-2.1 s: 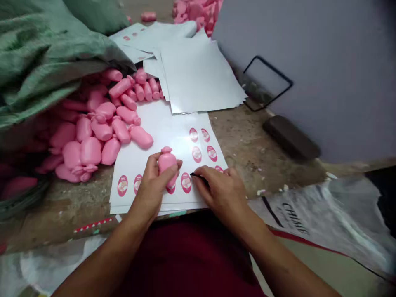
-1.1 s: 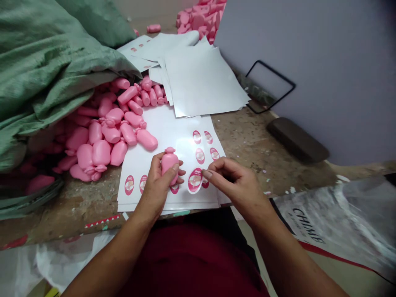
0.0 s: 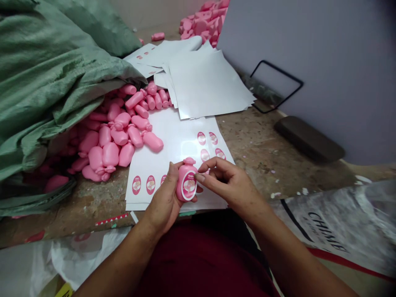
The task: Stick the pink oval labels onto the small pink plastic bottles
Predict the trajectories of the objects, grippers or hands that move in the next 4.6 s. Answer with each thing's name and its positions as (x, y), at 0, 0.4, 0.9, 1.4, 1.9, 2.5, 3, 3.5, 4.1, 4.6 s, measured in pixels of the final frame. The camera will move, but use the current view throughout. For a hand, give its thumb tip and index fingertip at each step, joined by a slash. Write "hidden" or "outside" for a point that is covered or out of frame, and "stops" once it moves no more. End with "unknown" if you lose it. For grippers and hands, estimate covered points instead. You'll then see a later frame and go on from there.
small pink plastic bottle: (187, 180) (187, 179) (157, 201) hidden hidden hidden hidden hidden hidden hidden
pink oval label: (189, 185) (189, 185) (156, 206) hidden hidden hidden hidden hidden hidden hidden
thin black tweezers: (217, 174) (214, 177) (217, 170) (212, 173) (199, 182) (198, 175) (197, 174) (197, 173) (196, 175) (212, 169)
left hand: (175, 159)/(193, 163) (199, 176)/(194, 166) (161, 218)/(164, 190) (89, 247)/(94, 242) (121, 158)/(124, 149) (169, 156)/(168, 154) (174, 156)/(172, 151) (173, 155)/(172, 151) (172, 154)/(171, 151) (178, 157)/(174, 151)
right hand: (196, 175)/(199, 174) (199, 173)/(202, 173) (197, 171)/(206, 165) (197, 175)/(203, 168) (194, 181)/(190, 179) (194, 173)/(192, 174) (192, 172)/(192, 173) (191, 171)/(190, 172) (187, 172)/(193, 173) (194, 169)/(200, 175)

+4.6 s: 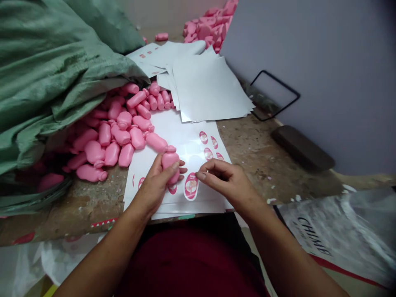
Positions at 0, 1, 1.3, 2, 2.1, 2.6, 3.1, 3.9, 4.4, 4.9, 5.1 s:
small pink plastic bottle: (170, 166) (185, 187) (186, 187) hidden hidden hidden hidden hidden hidden hidden hidden
small pink plastic bottle: (126, 155) (126, 155) (126, 155) (126, 155) (126, 155) (126, 154) (164, 162) (164, 162) (161, 164) (175, 181) (179, 185)
pink oval label: (173, 188) (173, 188) (173, 188) (173, 188) (173, 188) (173, 188) (173, 188) (173, 188) (178, 184) (182, 193) (183, 196)
thin black tweezers: (216, 174) (212, 182) (220, 178) (207, 179) (206, 178) (194, 183) (193, 180) (194, 178) (198, 178) hidden hidden
left hand: (182, 160)/(177, 153) (187, 172)/(192, 171) (197, 187)/(193, 172) (59, 267)/(80, 245) (86, 233)/(93, 230) (124, 162)/(125, 150) (170, 161)/(167, 156) (168, 158)/(166, 157) (169, 160)/(164, 159) (167, 163)/(181, 165) (169, 167)/(187, 168)
right hand: (197, 173)/(203, 179) (193, 180)/(200, 189) (202, 173)/(205, 177) (191, 179)/(195, 181) (189, 179)/(194, 182) (187, 182)/(185, 182) (188, 176)/(189, 179) (187, 176)/(189, 178) (184, 176)/(193, 181) (190, 178)/(195, 185) (188, 181)/(195, 187)

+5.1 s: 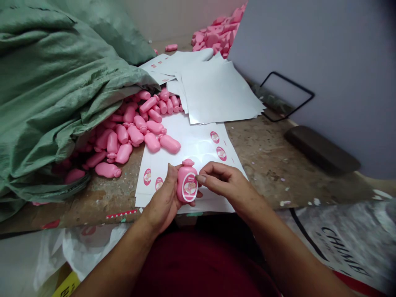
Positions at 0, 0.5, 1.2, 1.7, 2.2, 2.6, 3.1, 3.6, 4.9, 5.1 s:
small pink plastic bottle: (187, 181) (188, 183) (151, 201) hidden hidden hidden hidden hidden hidden hidden
small pink plastic bottle: (107, 170) (107, 170) (107, 170) (107, 170) (141, 161) (163, 160) (163, 160) (164, 161) (179, 181) (182, 185)
pink oval label: (190, 187) (189, 187) (152, 207) hidden hidden hidden hidden hidden hidden hidden
pink oval label: (169, 183) (169, 183) (169, 183) (169, 183) (169, 183) (169, 183) (169, 183) (172, 180) (180, 185) (181, 186)
thin black tweezers: hidden hidden hidden (206, 178) (200, 182) (191, 179) (190, 177) (194, 175) (203, 177) (207, 174)
left hand: (178, 161)/(194, 166) (183, 164)/(195, 168) (160, 224)/(155, 186) (91, 198)/(103, 186) (151, 165)/(147, 162) (166, 154)/(167, 154) (166, 154)/(168, 156) (167, 152)/(168, 153) (188, 179)/(183, 164) (193, 194)/(190, 172)
right hand: (195, 176)/(202, 183) (194, 177)/(202, 184) (201, 175)/(207, 180) (192, 179)/(195, 181) (192, 179)/(193, 181) (185, 177)/(186, 179) (183, 176)/(185, 178) (178, 175)/(189, 180) (186, 176)/(190, 182) (193, 169)/(196, 173)

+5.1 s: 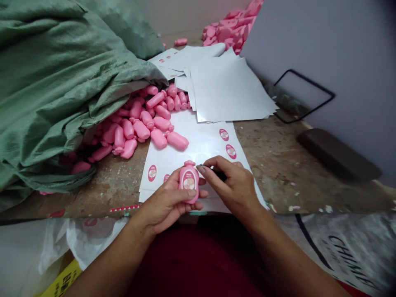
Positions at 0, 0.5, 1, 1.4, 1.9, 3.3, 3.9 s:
small pink plastic bottle: (189, 182) (187, 182) (133, 212) hidden hidden hidden hidden
small pink plastic bottle: (129, 148) (129, 148) (129, 148) (129, 148) (135, 148) (171, 159) (181, 172)
pink oval label: (189, 184) (187, 184) (132, 220) hidden hidden hidden hidden
pink oval label: (167, 183) (167, 183) (167, 183) (167, 183) (167, 183) (179, 185) (187, 181)
thin black tweezers: (215, 173) (217, 178) (219, 179) (208, 181) (206, 184) (191, 181) (210, 173)
left hand: (200, 192)/(197, 170) (174, 166)/(191, 166) (137, 221)/(147, 199) (110, 212)/(117, 211) (131, 157)/(135, 142) (173, 155)/(172, 154) (174, 154)/(185, 156)
right hand: (200, 167)/(202, 172) (203, 174)/(202, 179) (205, 178)/(204, 180) (195, 180)/(195, 180) (199, 183)/(195, 184) (184, 178)/(190, 181) (192, 172)/(198, 179)

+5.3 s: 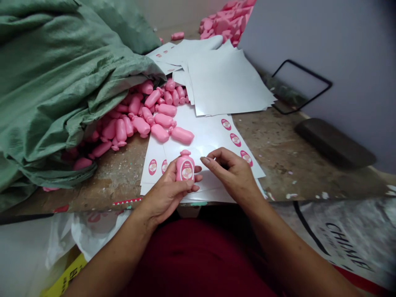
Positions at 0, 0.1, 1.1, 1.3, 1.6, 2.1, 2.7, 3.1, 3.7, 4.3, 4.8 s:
small pink plastic bottle: (121, 130) (121, 130) (122, 132) (123, 132) (153, 136) (168, 145) (167, 146) (167, 147) (179, 165) (181, 167) (180, 169)
pink oval label: (165, 167) (165, 167) (165, 167) (165, 167) (165, 167) (165, 167) (165, 167) (177, 172) (184, 172) stops
thin black tweezers: (218, 163) (217, 164) (205, 172) (199, 171) (181, 163) (193, 167) (193, 166) (194, 166) (206, 162) (207, 162) (211, 161)
white label backing sheet: (207, 145) (207, 145) (211, 148) (211, 148) (216, 150) stops
left hand: (199, 179)/(190, 157) (192, 186)/(184, 160) unknown
right hand: (202, 159)/(207, 165) (201, 160)/(206, 166) (195, 168)/(195, 173) (191, 169)/(190, 170) (176, 163)/(175, 164) (188, 164)/(188, 166) (188, 163)/(187, 165) (180, 165)/(190, 169) (184, 162)/(194, 168) (185, 161)/(194, 169) (194, 158)/(200, 163)

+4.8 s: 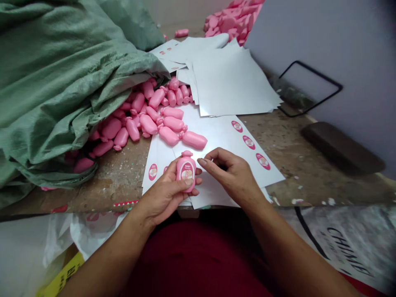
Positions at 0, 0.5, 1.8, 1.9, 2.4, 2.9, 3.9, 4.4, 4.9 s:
small pink plastic bottle: (121, 138) (121, 138) (142, 152) (151, 151) (167, 153) (167, 153) (168, 153) (180, 169) (182, 172)
thin black tweezers: (217, 164) (214, 173) (201, 168) (200, 168) (195, 169) (196, 168) (197, 170) (213, 167) (210, 169)
left hand: (199, 179)/(191, 158) (173, 163)/(184, 163) (145, 159)/(141, 150) (154, 154)/(148, 147) (177, 149)/(168, 144) (177, 148)/(172, 143) (178, 147)/(173, 144) (175, 149)/(185, 153) (170, 148)/(189, 155)
right hand: (199, 161)/(205, 166) (199, 170)/(200, 175) (192, 166)/(194, 169) (192, 166)/(193, 169) (190, 165)/(191, 168) (189, 165)/(190, 168) (186, 168)/(195, 173) (191, 167)/(195, 173) (189, 168)/(195, 176)

